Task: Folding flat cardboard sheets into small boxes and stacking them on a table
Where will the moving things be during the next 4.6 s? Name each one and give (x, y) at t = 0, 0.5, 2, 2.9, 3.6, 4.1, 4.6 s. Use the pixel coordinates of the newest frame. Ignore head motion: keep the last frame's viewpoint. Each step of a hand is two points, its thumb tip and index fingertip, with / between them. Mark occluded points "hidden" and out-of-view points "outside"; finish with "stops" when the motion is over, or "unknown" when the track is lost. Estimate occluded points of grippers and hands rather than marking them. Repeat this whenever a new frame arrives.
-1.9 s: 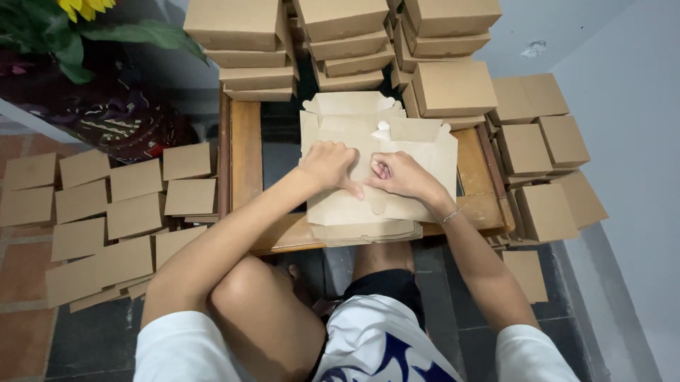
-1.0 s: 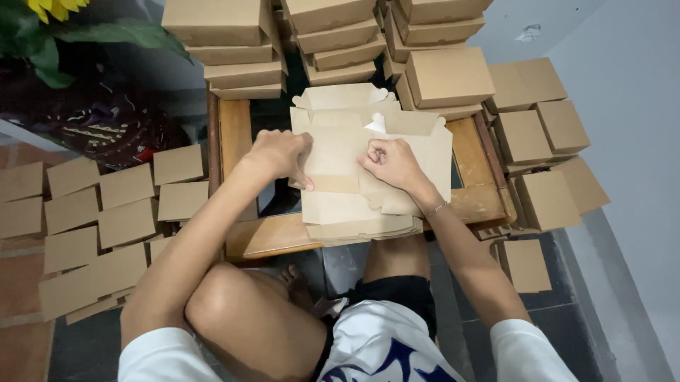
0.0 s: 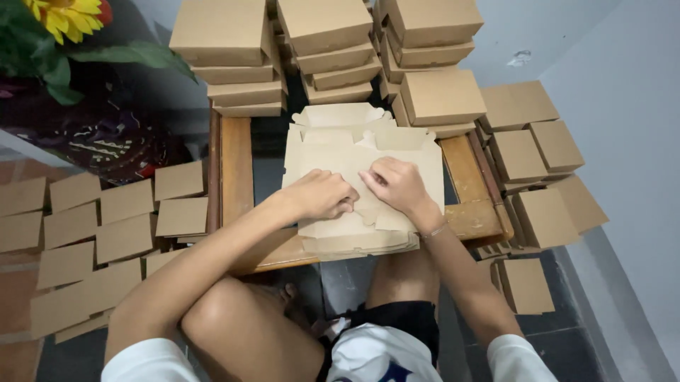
flat die-cut cardboard box sheet: (363, 178) (328, 166) (328, 159) (325, 160) (328, 154) (330, 154) (335, 148)
left hand: (351, 210)/(345, 210) (317, 203)/(317, 204) (337, 186)/(330, 186) (336, 176)/(327, 174) (332, 182)/(329, 178) (334, 181)/(329, 176) (341, 179)/(333, 180)
right hand: (363, 173)/(376, 181) (345, 224)/(349, 194) (340, 173)/(352, 166) (340, 171)/(355, 165) (345, 189)/(354, 186) (345, 290)/(364, 300) (324, 314)/(337, 318)

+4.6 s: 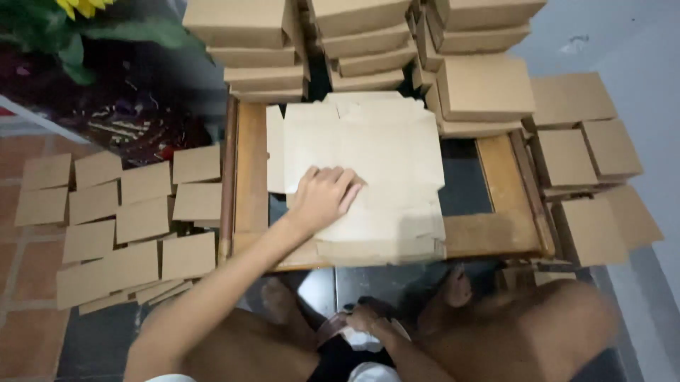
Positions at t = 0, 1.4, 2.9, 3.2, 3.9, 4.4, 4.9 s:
flat die-cut cardboard box sheet: (355, 151) (350, 144) (352, 139) (352, 140) (335, 145) stops
left hand: (360, 184)/(351, 185) (354, 177)/(351, 176) (357, 173)/(367, 133) (362, 178)/(359, 163) (336, 174)/(333, 178) (357, 176)/(353, 176) (351, 157)/(342, 153)
right hand: (335, 314)/(348, 317) (381, 188)/(377, 188) (380, 190)/(373, 175) (383, 196)/(375, 166) (382, 199)/(373, 167) (385, 173)/(380, 168) (381, 167)/(381, 137)

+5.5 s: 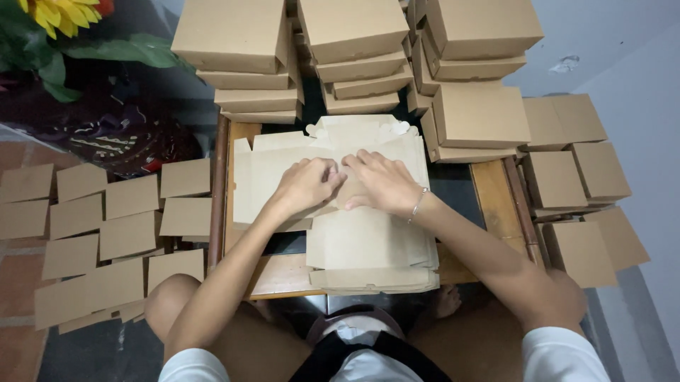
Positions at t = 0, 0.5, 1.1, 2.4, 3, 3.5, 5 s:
left hand: (344, 179)/(334, 190) (347, 190)/(333, 188) (356, 201)/(357, 181) (372, 222)/(367, 221) (368, 209)/(369, 197) (372, 205)/(387, 181) (367, 201)/(383, 175)
right hand: (349, 208)/(347, 167) (349, 210)/(351, 164) (378, 211)/(380, 171) (377, 231)/(375, 203) (380, 206)/(377, 187) (382, 208)/(380, 204) (386, 223)/(381, 211)

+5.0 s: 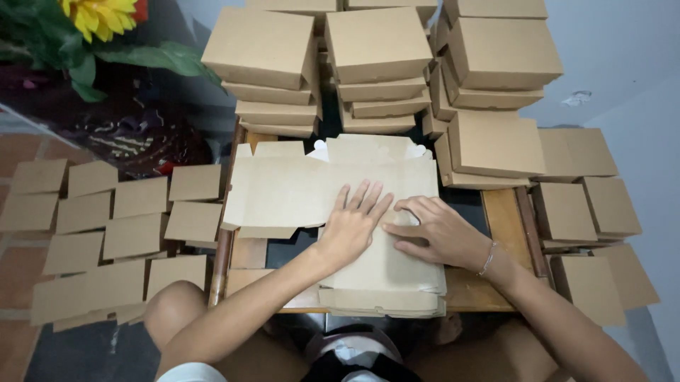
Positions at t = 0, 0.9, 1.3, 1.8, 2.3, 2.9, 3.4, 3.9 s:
flat die-cut cardboard box sheet: (331, 191) (334, 192) (335, 192) (336, 193) (335, 194) (336, 190) (339, 192) (318, 208)
left hand: (376, 221)/(394, 196) (366, 225)/(385, 193) (371, 223)/(389, 196) (380, 221)/(390, 199) (386, 228)/(394, 212) (355, 186)/(364, 150) (359, 189)/(367, 151) (344, 165)/(338, 166)
right hand: (396, 245)/(391, 232) (388, 247)/(376, 230) (395, 244)/(391, 236) (401, 240)/(400, 238) (405, 230)/(422, 240) (407, 225)/(431, 236) (406, 228)/(422, 232) (409, 221)/(419, 227)

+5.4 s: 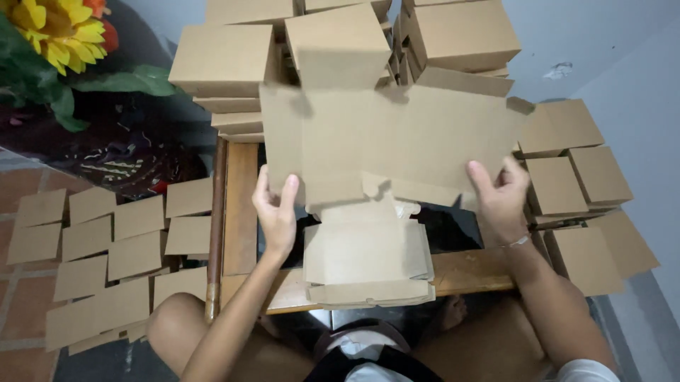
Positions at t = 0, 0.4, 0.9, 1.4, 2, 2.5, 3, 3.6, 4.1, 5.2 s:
flat die-cut cardboard box sheet: (388, 140) (407, 200) (393, 216) (387, 214) stops
left hand: (295, 174)/(281, 157) (320, 203)/(307, 162) (330, 231)/(321, 220) (330, 270)/(328, 235) (324, 235)/(325, 234) (326, 230)/(329, 202) (331, 223)/(337, 193) (332, 224)/(337, 193) (332, 225)/(336, 194) (332, 230)/(335, 207)
right hand: (471, 164)/(483, 174) (498, 179)/(500, 142) (400, 248)/(395, 225) (355, 256)/(348, 227) (350, 259)/(344, 243) (351, 260)/(334, 244) (339, 274)/(329, 244) (327, 284)/(332, 254) (324, 281)/(324, 252) (347, 270)/(340, 241)

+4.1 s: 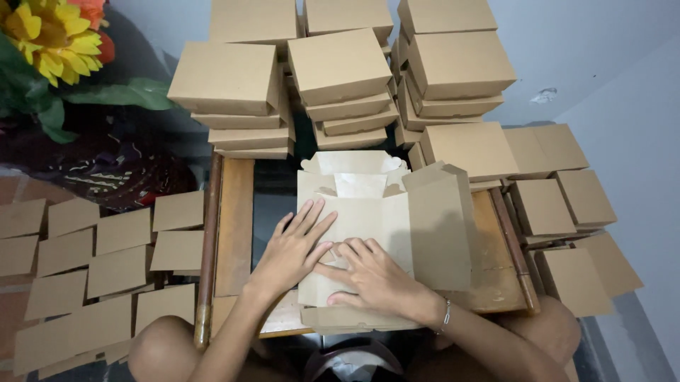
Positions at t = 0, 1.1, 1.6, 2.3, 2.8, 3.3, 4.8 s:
left hand: (333, 246)/(338, 214) (333, 251)/(337, 228) (344, 273)/(341, 261) (346, 297)/(343, 267) (343, 285)/(337, 270) (343, 268)/(336, 263) (340, 263)/(342, 247)
right hand: (325, 305)/(325, 274) (348, 293)/(342, 263) (351, 295)/(347, 270) (353, 282)/(352, 269) (354, 283)/(352, 270) (362, 267)/(357, 258) (381, 279)/(383, 265)

